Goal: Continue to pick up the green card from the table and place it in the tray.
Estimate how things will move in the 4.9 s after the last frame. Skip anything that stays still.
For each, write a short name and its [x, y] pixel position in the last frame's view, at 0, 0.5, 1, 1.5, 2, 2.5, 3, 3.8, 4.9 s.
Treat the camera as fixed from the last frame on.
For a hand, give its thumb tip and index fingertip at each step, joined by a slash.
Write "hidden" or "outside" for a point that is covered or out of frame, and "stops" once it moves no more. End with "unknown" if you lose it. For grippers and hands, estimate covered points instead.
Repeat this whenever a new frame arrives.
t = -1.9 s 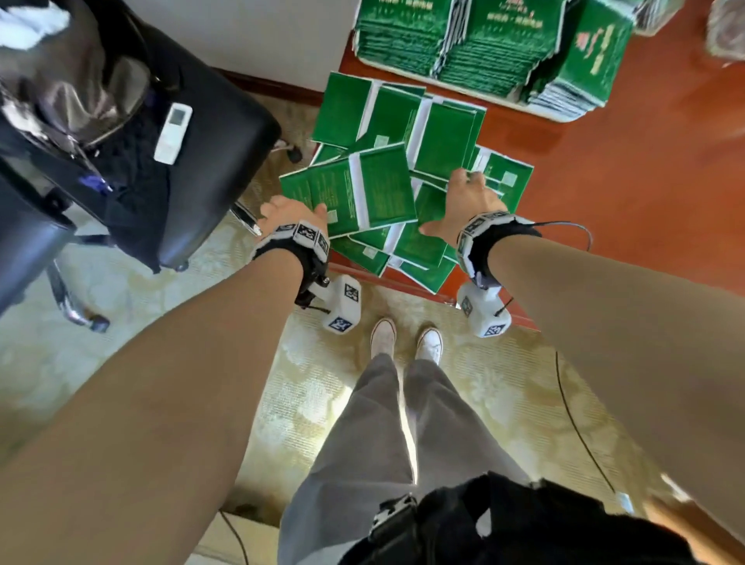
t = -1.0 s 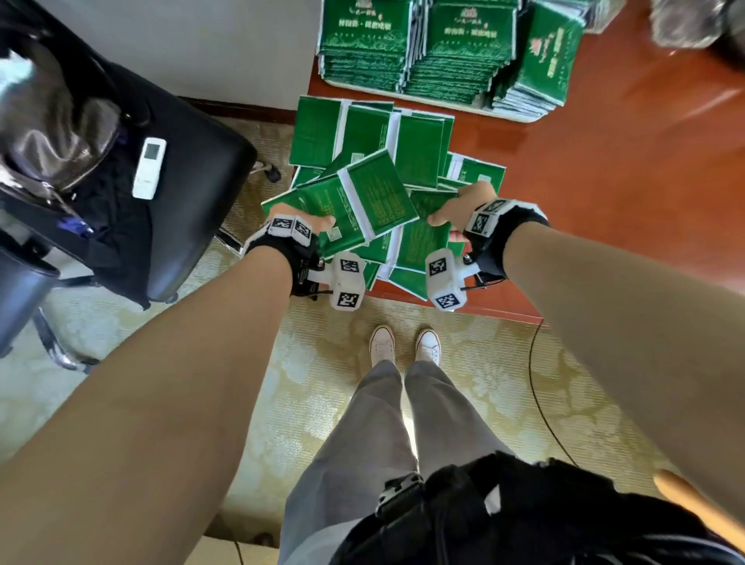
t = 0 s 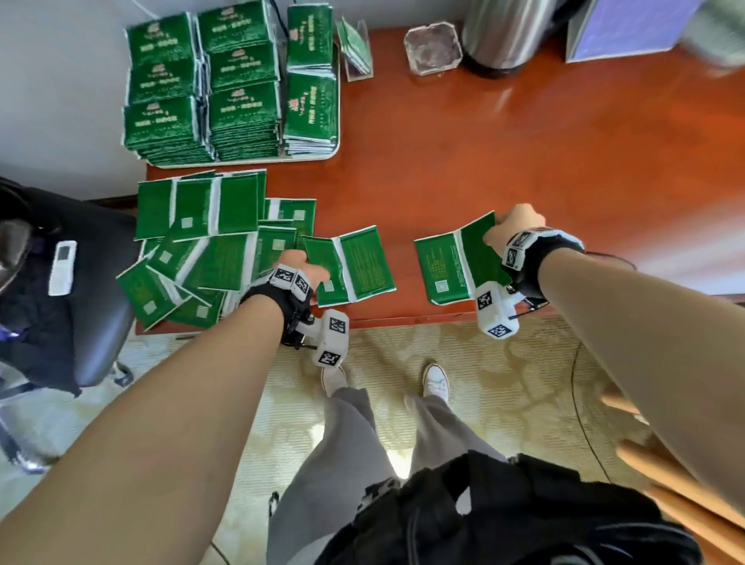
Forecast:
green card: [347, 267] [363, 262] [370, 257] [382, 273] [384, 315] [407, 269] hidden outside [306, 96]
green card: [462, 259] [464, 259] [453, 250] [454, 266] [435, 310] [466, 273] hidden outside [304, 40]
left hand: [331, 282]/[316, 275] [357, 269]/[338, 255] [385, 286]/[360, 252] [407, 302]/[387, 249] [359, 338]/[394, 297] [355, 306]/[390, 252] unknown
right hand: [496, 232]/[498, 235] [486, 248]/[489, 250] [460, 282]/[467, 241] [434, 304]/[452, 245] [437, 334]/[426, 288] [509, 294]/[473, 234] unknown

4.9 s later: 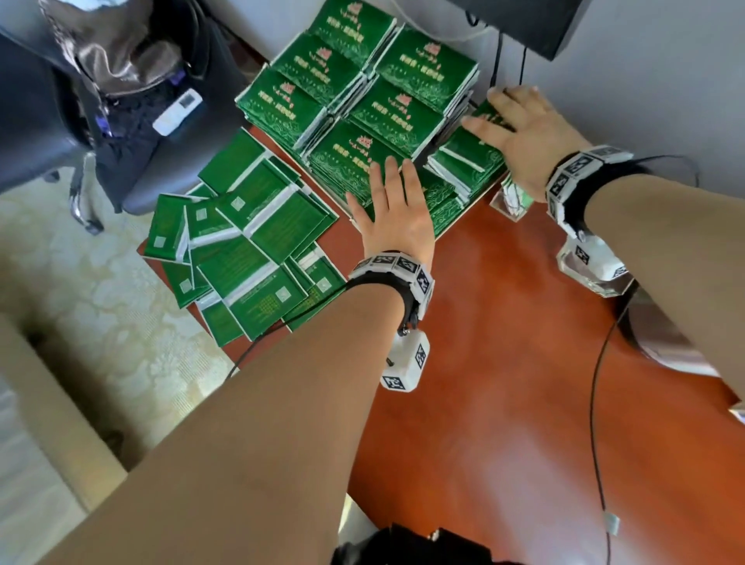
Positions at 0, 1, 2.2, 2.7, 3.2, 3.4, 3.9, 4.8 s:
green card: [426, 196] [432, 203] [396, 228] stops
green card: [274, 210] [274, 210] [274, 210] [274, 210] [274, 210] [274, 210] [274, 209] [284, 297]
green card: [250, 285] [250, 285] [250, 285] [250, 285] [250, 285] [250, 285] [250, 285] [301, 403]
left hand: [397, 224]/[403, 160] [441, 237]/[412, 173] [293, 259]/[278, 182] [215, 237]/[217, 180] [256, 214]/[224, 167] [258, 221]/[237, 177] [260, 218]/[246, 182] [265, 307]/[258, 291]
right hand: [528, 151]/[468, 113] [503, 171]/[456, 120] [407, 241]/[397, 167] [296, 293]/[310, 246] [265, 296]/[318, 280] [266, 295]/[319, 286] [262, 293]/[322, 286] [338, 414]/[359, 426]

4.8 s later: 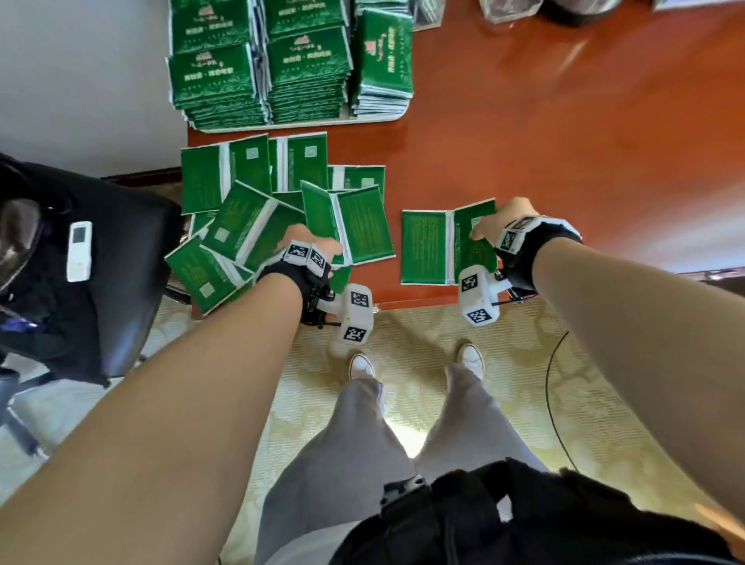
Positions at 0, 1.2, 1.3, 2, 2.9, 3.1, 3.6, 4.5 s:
green card: [347, 224] [470, 221] [476, 229] [496, 291] [708, 209] hidden hidden outside
green card: [449, 245] [542, 216] [541, 225] [544, 281] outside hidden hidden outside
left hand: [340, 249]/[320, 253] [482, 254]/[460, 215] [476, 265]/[469, 220] [467, 317]/[505, 274] [506, 273]/[740, 97] unknown
right hand: [478, 229]/[495, 230] [524, 258]/[523, 210] [540, 269]/[518, 221] [553, 311]/[535, 262] outside unknown

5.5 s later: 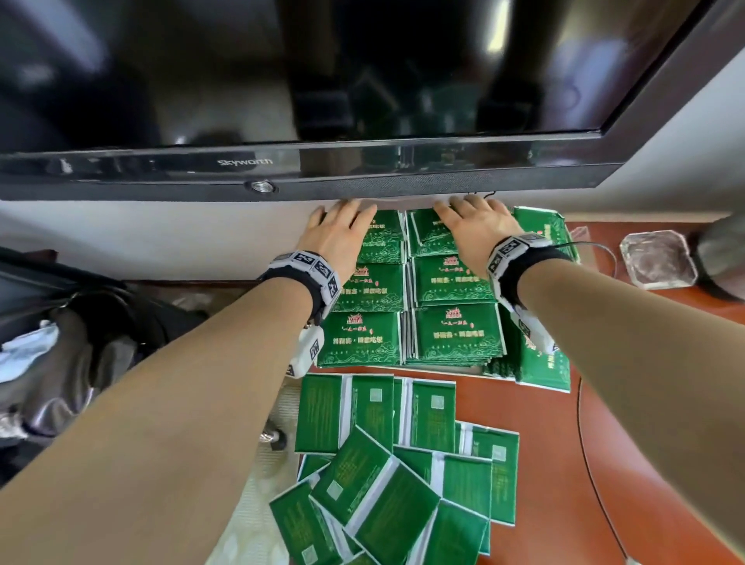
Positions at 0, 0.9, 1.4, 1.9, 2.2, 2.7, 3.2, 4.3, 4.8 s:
green card: [375, 495] [375, 495] [375, 495] [375, 495] [375, 495] [375, 495] [383, 494] [556, 559] outside
green card: [448, 534] [448, 534] [448, 534] [448, 534] [448, 534] [448, 534] [443, 521] outside outside
left hand: [338, 249]/[370, 200] [357, 260]/[368, 202] [360, 376]/[366, 313] [376, 519]/[381, 459] [365, 517]/[352, 491] [357, 504]/[317, 453] [358, 506]/[329, 452] [525, 543]/[509, 504] outside/[569, 541]
right hand: [470, 241]/[440, 194] [444, 248]/[430, 191] [485, 377]/[473, 300] [556, 554]/[543, 478] [491, 541]/[488, 495] [453, 541]/[468, 496] [469, 518]/[497, 489] [705, 535]/[700, 536] outside/[611, 535]

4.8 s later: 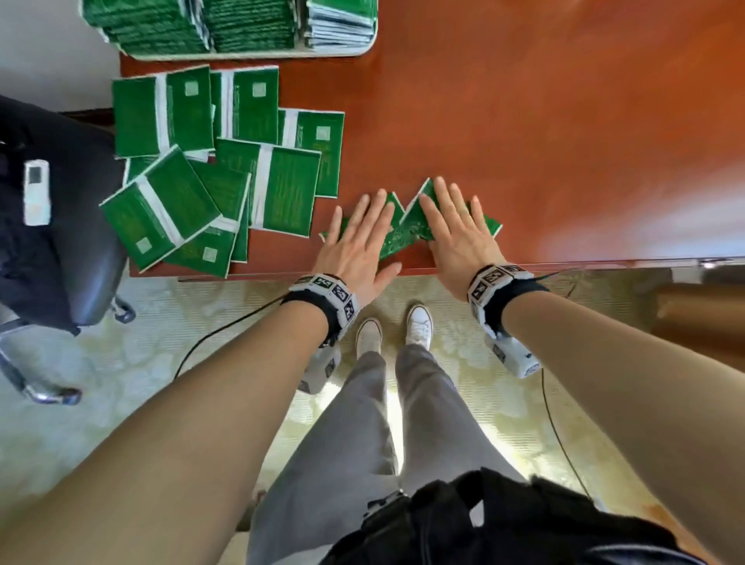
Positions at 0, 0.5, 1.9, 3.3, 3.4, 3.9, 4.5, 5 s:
green card: [382, 230] [375, 272] hidden outside outside outside outside outside
green card: [440, 215] [435, 262] hidden outside outside outside outside outside
left hand: [400, 263]/[386, 204] [340, 287]/[392, 252] unknown
right hand: [434, 242]/[427, 196] [457, 292]/[424, 239] unknown

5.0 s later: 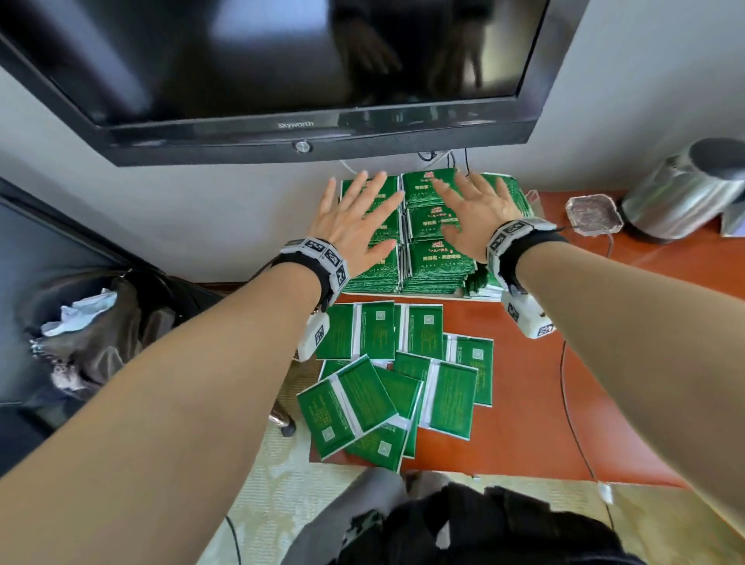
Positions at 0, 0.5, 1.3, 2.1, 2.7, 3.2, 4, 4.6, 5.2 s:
green card: [346, 405] [346, 405] [364, 415] [374, 418] [466, 415] [512, 431] [514, 483] [604, 462] hidden
green card: [391, 424] [391, 424] [390, 425] [406, 420] [549, 424] [605, 421] [588, 500] outside hidden
left hand: [395, 239]/[400, 191] [358, 369]/[366, 316] [369, 388]/[381, 368] [369, 403]/[368, 378] [466, 396]/[460, 373] [521, 416]/[516, 403] [490, 505]/[529, 467] [547, 505]/[613, 437] unknown
right hand: [443, 228]/[437, 177] [459, 343]/[453, 294] [397, 390]/[402, 363] [418, 394]/[429, 389] [588, 402]/[571, 386] [647, 413]/[630, 394] [607, 525]/[576, 467] outside/[733, 440] unknown

